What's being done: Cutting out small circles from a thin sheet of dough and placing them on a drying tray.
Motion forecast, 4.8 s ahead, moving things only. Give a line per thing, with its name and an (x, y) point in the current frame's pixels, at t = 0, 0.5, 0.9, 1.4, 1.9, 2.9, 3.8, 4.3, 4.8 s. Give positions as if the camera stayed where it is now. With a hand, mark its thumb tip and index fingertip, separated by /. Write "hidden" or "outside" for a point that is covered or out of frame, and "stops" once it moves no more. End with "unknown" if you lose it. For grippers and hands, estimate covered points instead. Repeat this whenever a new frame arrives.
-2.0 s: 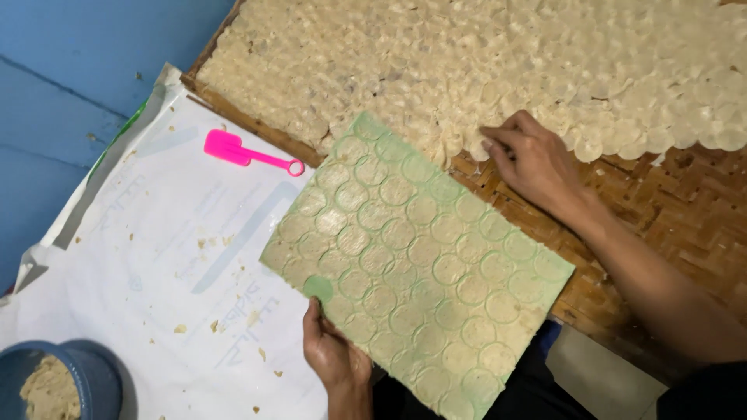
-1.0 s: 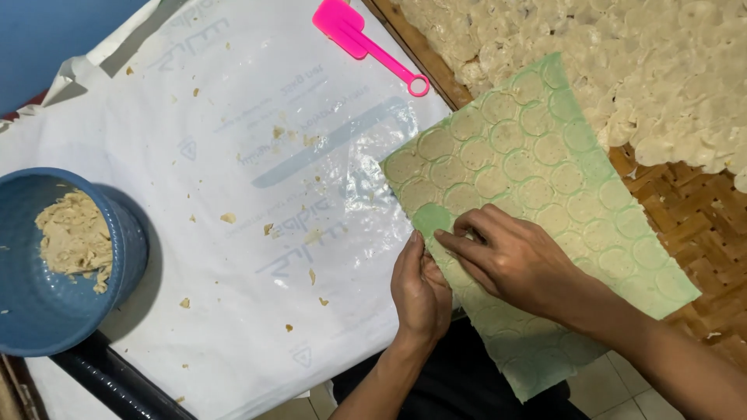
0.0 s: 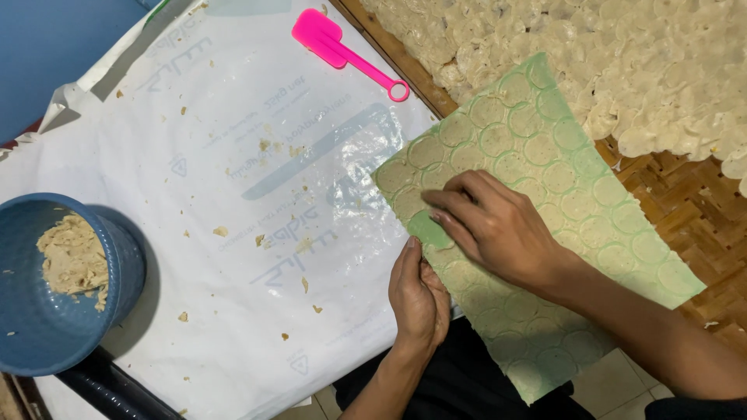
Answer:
green plastic sheet with dough: (535, 222) (540, 230) (544, 232) (546, 235) (547, 236) (537, 241) (546, 247) (563, 249) (653, 266)
small dough circle: (407, 203) (407, 203) (416, 208) (423, 210) (427, 225) (700, 196) (733, 181) outside hidden
left hand: (414, 245)/(425, 252) (417, 246)/(431, 257) (420, 246)/(434, 255) (420, 244)/(431, 259) (422, 245)/(440, 244) (420, 246)/(446, 232) (424, 247)/(451, 237) (442, 247)/(466, 242) (518, 269)/(551, 265)
right hand: (438, 214)/(426, 198) (422, 211)/(422, 196) (425, 204)/(422, 195) (429, 218)/(425, 199) (446, 227)/(431, 212) (709, 201)/(717, 194) (735, 183)/outside outside (682, 290)/(690, 269)

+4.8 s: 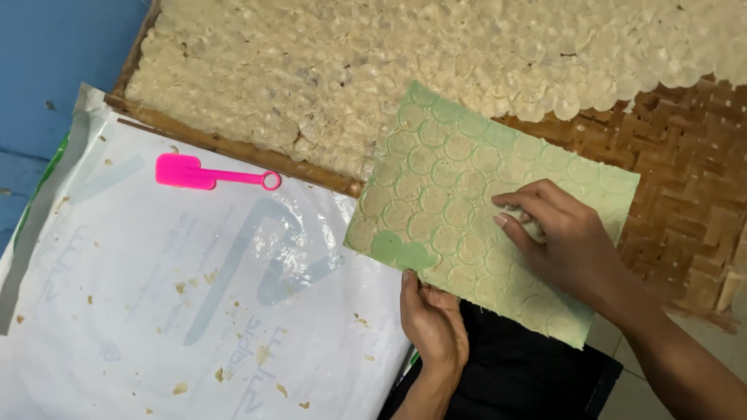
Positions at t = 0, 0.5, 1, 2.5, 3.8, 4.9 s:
green plastic sheet with dough: (490, 212) (526, 225) (520, 227) (542, 236) stops
small dough circle: (433, 199) (433, 199) (461, 227) (629, 101) (641, 102) (641, 102)
small dough circle: hidden hidden hidden (519, 209) (523, 208) (547, 207)
left hand: (407, 275)/(429, 256) (466, 293)/(469, 271) (453, 295)/(453, 267) (460, 295)/(459, 271) (463, 290)/(466, 268) (461, 289)/(466, 272)
right hand: (504, 225)/(498, 207) (493, 233)/(467, 217) (470, 230)/(466, 225) (643, 107)/(651, 80) (538, 212)/(536, 203) (562, 214)/(555, 205)

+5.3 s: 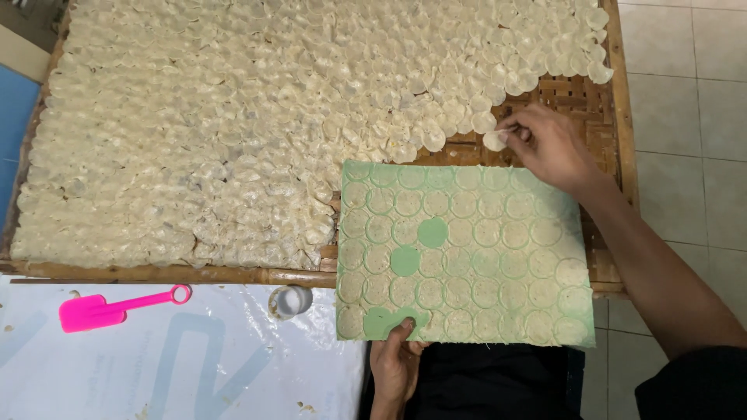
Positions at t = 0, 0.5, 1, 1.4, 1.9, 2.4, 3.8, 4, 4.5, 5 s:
small dough circle: (495, 140) (499, 109) stops
small dough circle: (462, 204) (462, 204) (462, 204) (464, 205) (481, 195) (514, 108) (520, 101) stops
small dough circle: (435, 203) (435, 203) (435, 203) (435, 203) (435, 203) (435, 203) (440, 206) (439, 204) (448, 206) (530, 123)
right hand: (507, 136)/(503, 127) (507, 113)/(503, 92) (477, 205)/(454, 198) (471, 206)/(468, 198) (491, 193)/(483, 186) (523, 105)/(524, 98) (452, 203)/(448, 195) (450, 201)/(446, 192) (463, 204)/(454, 198) (540, 122)/(541, 117)

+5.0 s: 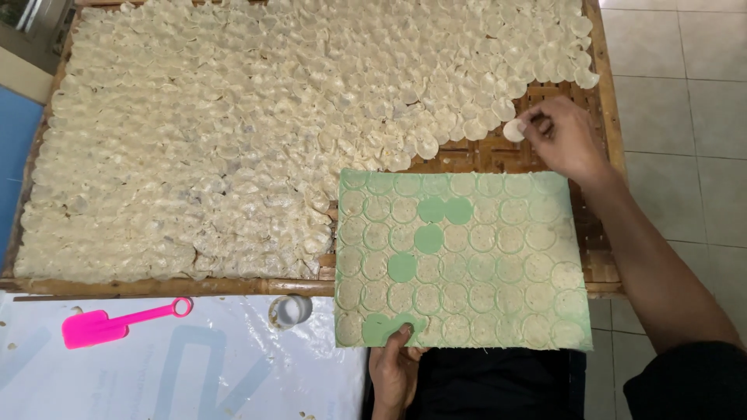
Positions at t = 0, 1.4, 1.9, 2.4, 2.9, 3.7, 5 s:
small dough circle: (515, 129) (516, 99) (516, 99) (516, 99) (516, 99) (516, 99) hidden
small dough circle: (455, 239) (455, 239) (458, 236) (488, 175) (512, 139) (540, 82) (527, 91)
left hand: (404, 332)/(403, 316) (404, 331)/(403, 309) (405, 330)/(404, 312) (404, 330)/(404, 316) (404, 330)/(403, 312) (404, 330)/(404, 315) (410, 328)/(407, 301)
right hand: (525, 128)/(526, 123) (465, 236)/(465, 225) (467, 241)/(463, 235) (494, 184)/(493, 175) (522, 136)/(522, 128) (540, 82)/(540, 74) (418, 206)/(419, 199)

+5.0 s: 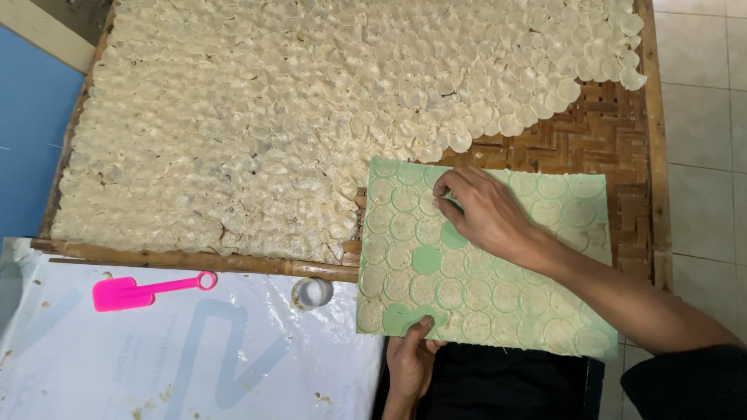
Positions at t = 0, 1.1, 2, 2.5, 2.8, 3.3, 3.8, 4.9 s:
small dough circle: (431, 203) (470, 176) (582, 76) hidden hidden hidden hidden hidden
small dough circle: (428, 231) (428, 231) (428, 231) (428, 231) (428, 231) (432, 225) (435, 229) (591, 77)
right hand: (443, 203)/(445, 195) (484, 177)/(482, 166) (584, 75)/(588, 68) (534, 122)/(528, 104) (442, 214)/(435, 202) (442, 225)/(442, 218) (446, 233)/(441, 227) (597, 75)/(600, 71)

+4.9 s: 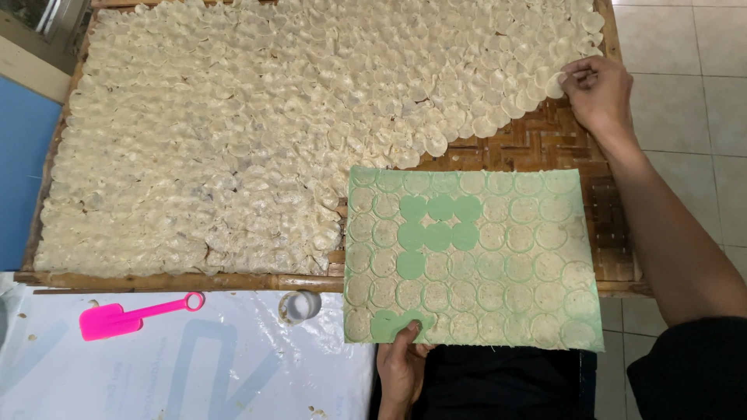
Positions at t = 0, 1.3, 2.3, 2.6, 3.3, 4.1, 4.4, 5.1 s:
small dough circle: (362, 199) (362, 199) (362, 199) (362, 199) (364, 205) (506, 125) stops
right hand: (565, 81)/(567, 76) (403, 207)/(402, 201) (394, 201)/(379, 191) (379, 197)/(374, 188) (378, 206)/(372, 200) (517, 123)/(518, 118) (520, 124)/(515, 108) (405, 234)/(391, 221)

